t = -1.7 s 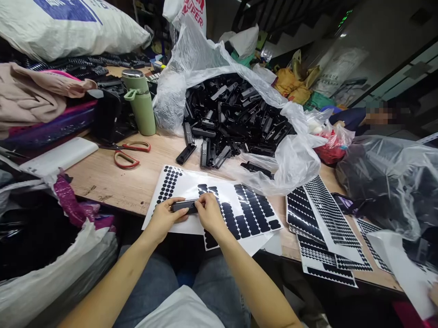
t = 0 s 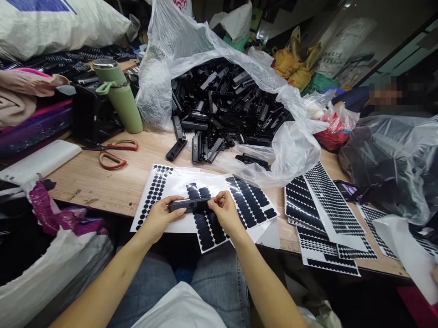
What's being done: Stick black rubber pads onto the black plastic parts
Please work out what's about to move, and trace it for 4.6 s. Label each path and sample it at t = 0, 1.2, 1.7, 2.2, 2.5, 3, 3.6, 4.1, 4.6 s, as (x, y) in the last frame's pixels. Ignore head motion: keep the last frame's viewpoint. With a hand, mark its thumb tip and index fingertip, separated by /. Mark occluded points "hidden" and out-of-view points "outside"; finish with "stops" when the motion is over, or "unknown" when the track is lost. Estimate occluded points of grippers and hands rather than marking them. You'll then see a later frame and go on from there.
black plastic part: (176, 149) (176, 149) (176, 149) (172, 147) (144, 165) (171, 197) (178, 204) (179, 206) (178, 208)
right hand: (210, 201)/(218, 198) (209, 200)/(216, 201) (177, 181)/(180, 181) (172, 175)/(171, 176) (171, 175)/(169, 176) (185, 190)/(185, 194) (192, 198)/(190, 202) (192, 202)/(189, 206) (193, 185)/(194, 182)

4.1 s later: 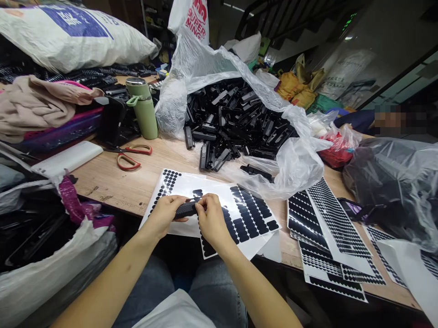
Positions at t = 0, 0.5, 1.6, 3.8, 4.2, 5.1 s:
black plastic part: (203, 157) (203, 157) (203, 157) hidden (144, 185) (164, 204)
right hand: (200, 205)/(197, 208) (200, 190)/(201, 188) (207, 209)/(211, 214) (173, 191)/(175, 190) (171, 191)/(171, 188) (174, 200)/(172, 203)

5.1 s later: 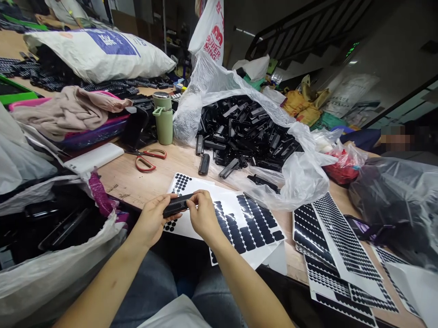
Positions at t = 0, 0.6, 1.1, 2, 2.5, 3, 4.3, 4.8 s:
black plastic part: (178, 204) (196, 214) (195, 214) (197, 217) (191, 218) hidden hidden hidden
black plastic part: (204, 164) (204, 164) (204, 164) (204, 164) (204, 164) (204, 164) (153, 228) (156, 234)
left hand: (172, 196)/(177, 196) (196, 217)/(192, 208) (196, 219)/(192, 207) (204, 223)/(200, 209) (200, 223)/(196, 210) (150, 185)/(138, 170) (162, 232)/(163, 215) (162, 237)/(165, 220)
right hand: (189, 200)/(188, 204) (217, 203)/(220, 203) (214, 207)/(213, 211) (204, 217)/(202, 222) (198, 217)/(197, 222) (204, 187)/(208, 187) (169, 219)/(167, 224) (169, 228)/(168, 229)

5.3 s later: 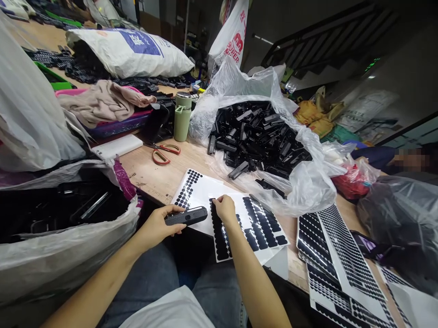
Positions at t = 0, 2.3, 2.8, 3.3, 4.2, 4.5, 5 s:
black plastic part: (238, 169) (238, 169) (212, 155) (181, 189) (199, 212) (199, 213) (198, 209)
left hand: (185, 224)/(184, 211) (198, 176)/(192, 165) (216, 167)/(209, 157) (185, 193)/(180, 183) (200, 216)/(201, 205) (200, 218)/(200, 208) (201, 216)/(200, 204)
right hand: (215, 199)/(216, 201) (220, 203)/(223, 203) (216, 186)/(215, 188) unknown

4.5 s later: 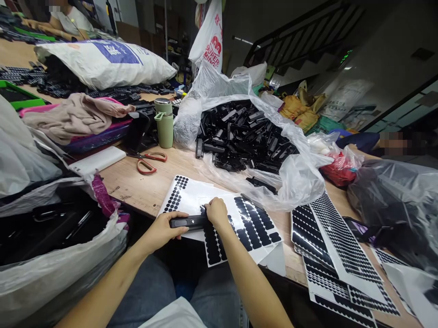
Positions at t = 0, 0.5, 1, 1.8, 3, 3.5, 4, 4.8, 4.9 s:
black plastic part: (189, 221) (187, 217) (187, 225) (186, 223) (189, 226) (196, 216) hidden hidden hidden
black plastic part: (199, 149) (199, 149) (199, 149) (199, 149) (199, 149) (199, 149) (199, 149) (216, 177) (216, 193)
oblong black rubber pad: hidden hidden hidden hidden hidden hidden (208, 211) (222, 202) (214, 207)
left hand: (188, 227)/(189, 216) (188, 225)/(188, 212) (186, 229)/(187, 217) (189, 234)/(195, 213) (185, 239)/(197, 215) (187, 218)/(191, 210) (174, 162)/(162, 150) (214, 171)/(210, 178) (211, 185)/(208, 194)
right hand: (207, 204)/(207, 205) (211, 203)/(210, 206) (211, 202)/(210, 205) (195, 219)/(195, 225) (199, 223)/(197, 228) (193, 227)/(192, 232) (218, 209)/(217, 216) (230, 200)/(229, 206) (223, 203)/(222, 209)

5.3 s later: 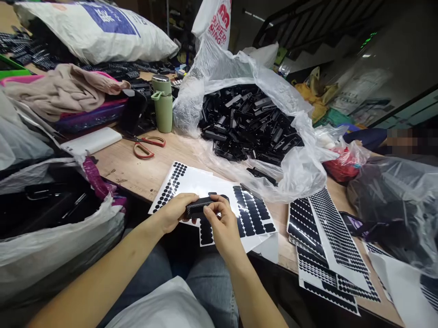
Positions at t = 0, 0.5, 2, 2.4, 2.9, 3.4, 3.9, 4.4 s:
black plastic part: (204, 207) (203, 211) (157, 214) (161, 217) (161, 191) hidden hidden hidden
black plastic part: (263, 176) (263, 176) (263, 176) (263, 176) (263, 176) (263, 176) (239, 164) (204, 205)
oblong black rubber pad: hidden hidden hidden hidden hidden (242, 209) (258, 207) hidden
left hand: (201, 196)/(201, 204) (201, 200)/(200, 209) (155, 204)/(156, 213) (159, 207)/(159, 217) (158, 201)/(155, 203) (241, 168)/(241, 164) (242, 161)/(241, 166) (199, 197)/(203, 198)
right hand: (207, 206)/(206, 213) (207, 211)/(205, 218) (174, 200)/(174, 204) (176, 209)/(175, 214) (177, 220)/(176, 225) (251, 210)/(250, 215) (268, 209)/(264, 209) (229, 202)/(228, 206)

